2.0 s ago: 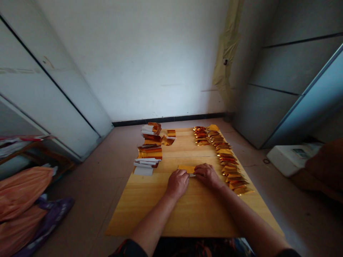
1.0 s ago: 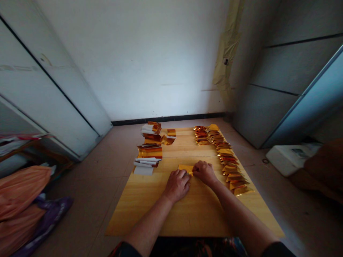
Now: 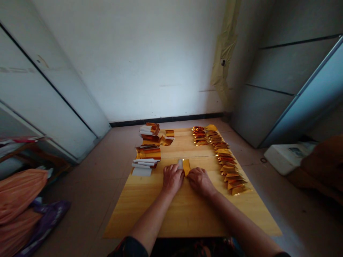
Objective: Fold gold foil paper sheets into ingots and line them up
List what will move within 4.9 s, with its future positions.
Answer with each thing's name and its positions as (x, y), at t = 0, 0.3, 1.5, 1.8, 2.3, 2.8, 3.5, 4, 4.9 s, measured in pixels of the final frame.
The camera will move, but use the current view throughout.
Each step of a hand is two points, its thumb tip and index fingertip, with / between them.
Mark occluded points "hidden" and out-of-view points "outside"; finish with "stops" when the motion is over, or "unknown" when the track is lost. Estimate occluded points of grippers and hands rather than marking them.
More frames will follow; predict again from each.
left hand: (183, 173)/(183, 172) (182, 173)/(184, 174) (179, 181)/(185, 178) (179, 182)/(186, 177) (178, 183)/(185, 177) (176, 181)/(183, 177) (177, 182)/(183, 177) stops
right hand: (190, 178)/(187, 180) (190, 178)/(186, 179) (187, 176)/(184, 177) (188, 174)/(185, 176) (187, 173)/(186, 175) (186, 172)/(187, 173) (185, 170)/(186, 172) stops

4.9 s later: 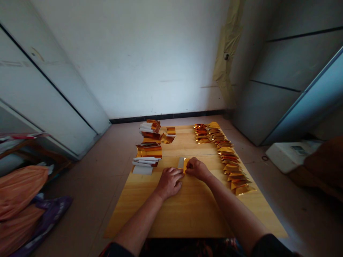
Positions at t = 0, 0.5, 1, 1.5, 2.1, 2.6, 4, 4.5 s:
left hand: (181, 182)/(186, 175) (178, 171)/(178, 171) (177, 170)/(177, 172) (179, 175)/(179, 174) (179, 172)/(179, 174) (179, 172)/(179, 174) (179, 180)/(182, 178) (178, 180)/(183, 176)
right hand: (188, 169)/(188, 168) (188, 172)/(187, 174) (188, 175)/(188, 177) (190, 175)/(191, 178) (190, 175)/(190, 174) (188, 170)/(187, 172) (186, 167)/(189, 167) (185, 168)/(188, 166)

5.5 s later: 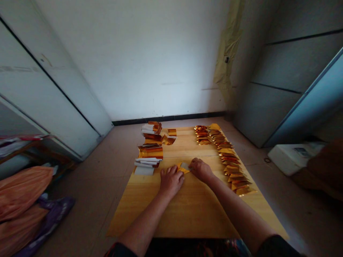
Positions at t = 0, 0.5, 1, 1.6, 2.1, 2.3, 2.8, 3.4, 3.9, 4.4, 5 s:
left hand: (183, 178)/(183, 175) (180, 173)/(180, 174) (178, 175)/(182, 175) (178, 176)/(182, 175) (179, 178)/(181, 175) (180, 178)/(181, 176) (179, 178)/(181, 177) (180, 178)/(183, 177) (186, 181)/(190, 172) (182, 177)/(186, 175) (179, 168)/(182, 164)
right hand: (192, 168)/(189, 169) (187, 184)/(184, 181) (186, 179)/(185, 181) (183, 179)/(183, 180) (185, 177)/(181, 179) (184, 176)/(183, 178) (184, 173)/(184, 174) (186, 172)/(185, 174) (192, 170)/(190, 173) (190, 175)/(190, 178) (188, 177)/(187, 178)

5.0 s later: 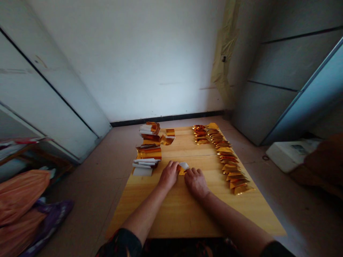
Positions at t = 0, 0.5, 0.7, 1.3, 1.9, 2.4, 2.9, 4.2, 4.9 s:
left hand: (177, 168)/(181, 164) (177, 166)/(179, 167) (177, 165)/(182, 164) (180, 170)/(182, 170) (181, 171)/(182, 168) (183, 172)/(181, 171) (179, 169)/(181, 170) (180, 165)/(181, 165) (179, 169)/(181, 165)
right hand: (186, 176)/(186, 178) (187, 176)/(186, 178) (187, 176)/(186, 178) (191, 173)/(190, 175) (190, 173)/(193, 172) (191, 171)/(192, 172) (191, 169)/(190, 169) (192, 165)/(192, 166) (194, 166)/(191, 166)

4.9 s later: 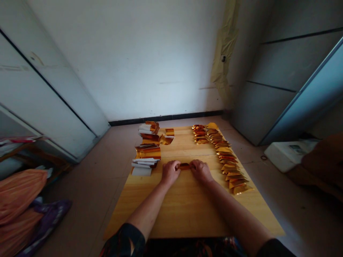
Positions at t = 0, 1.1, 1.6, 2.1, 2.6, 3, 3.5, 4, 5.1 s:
left hand: (178, 169)/(181, 164) (178, 168)/(181, 163) (179, 168)/(183, 167) (177, 170)/(182, 167) (178, 170)/(183, 167) (178, 169)/(182, 167) (177, 170)/(181, 167) (176, 170)/(181, 167) (175, 174)/(178, 175)
right hand: (193, 166)/(190, 165) (192, 165)/(194, 167) (192, 164)/(190, 165) (182, 166)/(189, 164) (190, 169)/(190, 166) (197, 166)/(194, 166) (184, 167)/(183, 167) (182, 169)/(183, 167) (183, 166)/(184, 163)

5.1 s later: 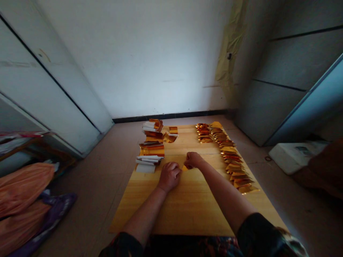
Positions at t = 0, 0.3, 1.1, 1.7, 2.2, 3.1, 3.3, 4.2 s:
left hand: (178, 172)/(182, 173) (178, 173)/(182, 173) (180, 173)/(182, 173) (183, 170)/(182, 171) (183, 169)/(182, 170) (184, 165)/(185, 167) stops
right hand: (187, 164)/(187, 162) (189, 164)/(189, 161) (198, 165)/(197, 162) (196, 167)/(192, 164) (195, 166)/(191, 163) (195, 167)/(190, 163) (195, 166)/(190, 164) (197, 164)/(195, 166)

